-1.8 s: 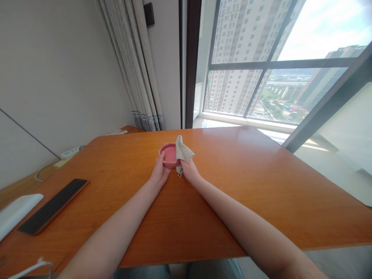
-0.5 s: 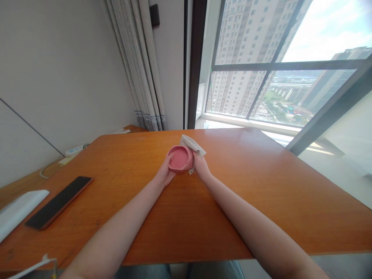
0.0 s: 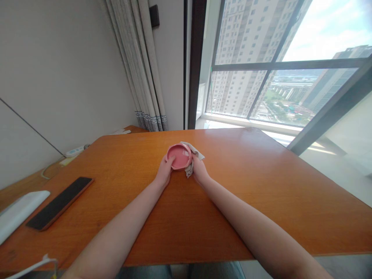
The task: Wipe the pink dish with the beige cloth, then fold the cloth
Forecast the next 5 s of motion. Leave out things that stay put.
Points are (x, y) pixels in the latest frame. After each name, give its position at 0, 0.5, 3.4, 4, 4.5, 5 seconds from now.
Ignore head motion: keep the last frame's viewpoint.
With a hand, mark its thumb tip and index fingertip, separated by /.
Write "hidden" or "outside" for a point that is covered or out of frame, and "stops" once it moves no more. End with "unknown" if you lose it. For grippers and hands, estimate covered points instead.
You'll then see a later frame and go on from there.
pink dish: (179, 157) (174, 156) (188, 155) (237, 152) (240, 154) (244, 155)
beige cloth: (194, 157) (190, 158) (188, 178) (189, 170) (189, 168) (189, 167)
right hand: (191, 150)/(187, 147) (186, 154)/(184, 152) (198, 149)/(195, 144) (249, 147)/(246, 144) (252, 153)/(252, 150) unknown

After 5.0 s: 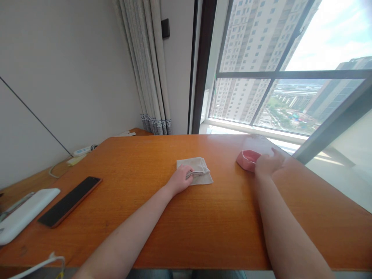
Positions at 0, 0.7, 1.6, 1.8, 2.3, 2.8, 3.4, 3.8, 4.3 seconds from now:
beige cloth: (195, 171) (189, 172) (188, 163) (188, 162) (190, 168) (189, 172) (193, 165) (181, 163) (181, 168)
left hand: (192, 176)/(195, 175) (185, 170)/(186, 171) (181, 165)/(180, 152) (190, 170)/(192, 170) (186, 168)/(185, 171) (178, 163)/(177, 159) (179, 165)/(176, 166) (157, 155)/(152, 155) (186, 171)/(190, 169)

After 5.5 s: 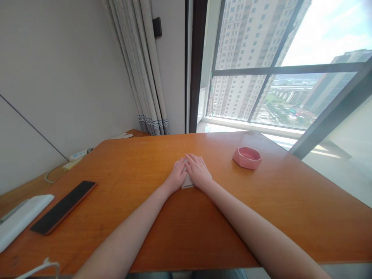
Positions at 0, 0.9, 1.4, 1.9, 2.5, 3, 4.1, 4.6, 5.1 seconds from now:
pink dish: (247, 158) (247, 158) (247, 158) (247, 158) (247, 158) (245, 156) (141, 152) (127, 160) (127, 160)
beige cloth: (188, 177) (285, 195) stops
left hand: (184, 170)/(188, 162) (178, 169)/(179, 164) (178, 169)/(179, 164) (177, 170)/(179, 163) (179, 170)/(183, 169) (180, 169)/(184, 170) (150, 160)/(146, 159) (135, 164)/(131, 163) (136, 164)/(130, 159)
right hand: (187, 163)/(186, 156) (272, 193)/(265, 179) (222, 171)/(219, 164) (180, 168)/(174, 162) (181, 168)/(177, 169) (235, 152)/(239, 149) (196, 160)/(193, 159) (196, 161)/(194, 162) (238, 160)/(237, 158)

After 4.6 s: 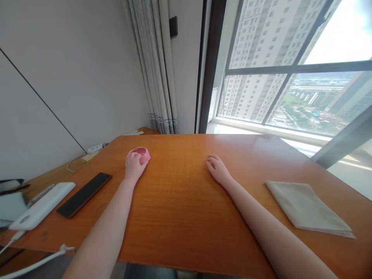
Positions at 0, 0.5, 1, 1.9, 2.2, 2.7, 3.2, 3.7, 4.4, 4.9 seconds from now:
pink dish: (139, 157) (139, 156) (138, 157) (138, 157) (138, 157) (138, 157) (138, 157) (139, 155) (189, 162) (193, 167)
beige cloth: (306, 208) (306, 208) (209, 194) (120, 192) stops
left hand: (147, 161)/(143, 160) (147, 161)/(142, 156) (195, 190)/(200, 179) (172, 170)/(174, 168) (191, 162)/(191, 164) (193, 164)/(194, 167) (193, 164)/(194, 166) (150, 153)/(145, 155) (196, 172)/(193, 171) (168, 158)/(169, 155)
right hand: (207, 162)/(205, 163) (253, 165)/(252, 162) (207, 183)/(203, 184) (202, 162)/(203, 160) (200, 163)/(198, 161) (195, 163)/(192, 163) (195, 164)/(192, 163) (195, 165)/(192, 162) (210, 150)/(202, 148) (199, 161)/(193, 156)

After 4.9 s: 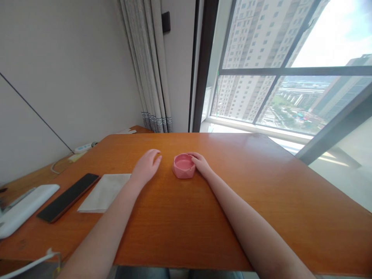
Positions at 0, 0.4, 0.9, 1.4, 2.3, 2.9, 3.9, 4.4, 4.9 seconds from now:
pink dish: (184, 166) (186, 167) (184, 172) (184, 172) (178, 160) stops
beige cloth: (108, 193) (114, 192) (155, 156) (191, 153) (185, 165) (186, 163) (186, 165) (186, 166) (185, 170)
left hand: (160, 158)/(161, 155) (106, 191)/(99, 193) (152, 154)/(151, 148) (183, 159)/(179, 153) (175, 158)/(177, 156) (177, 161)/(168, 150) (180, 162)/(175, 152) stops
right hand: (192, 160)/(186, 155) (193, 157)/(188, 155) (194, 150)/(190, 145) (199, 149)/(197, 147) (180, 173)/(180, 172) (182, 170)/(178, 169) stops

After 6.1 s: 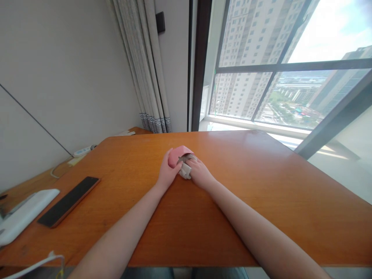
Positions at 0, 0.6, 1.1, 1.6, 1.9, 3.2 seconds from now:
left hand: (180, 162)/(172, 150) (178, 161)/(172, 151) (177, 161)/(173, 152) (175, 158)/(173, 153) (172, 155)/(170, 150) (177, 158)/(175, 154)

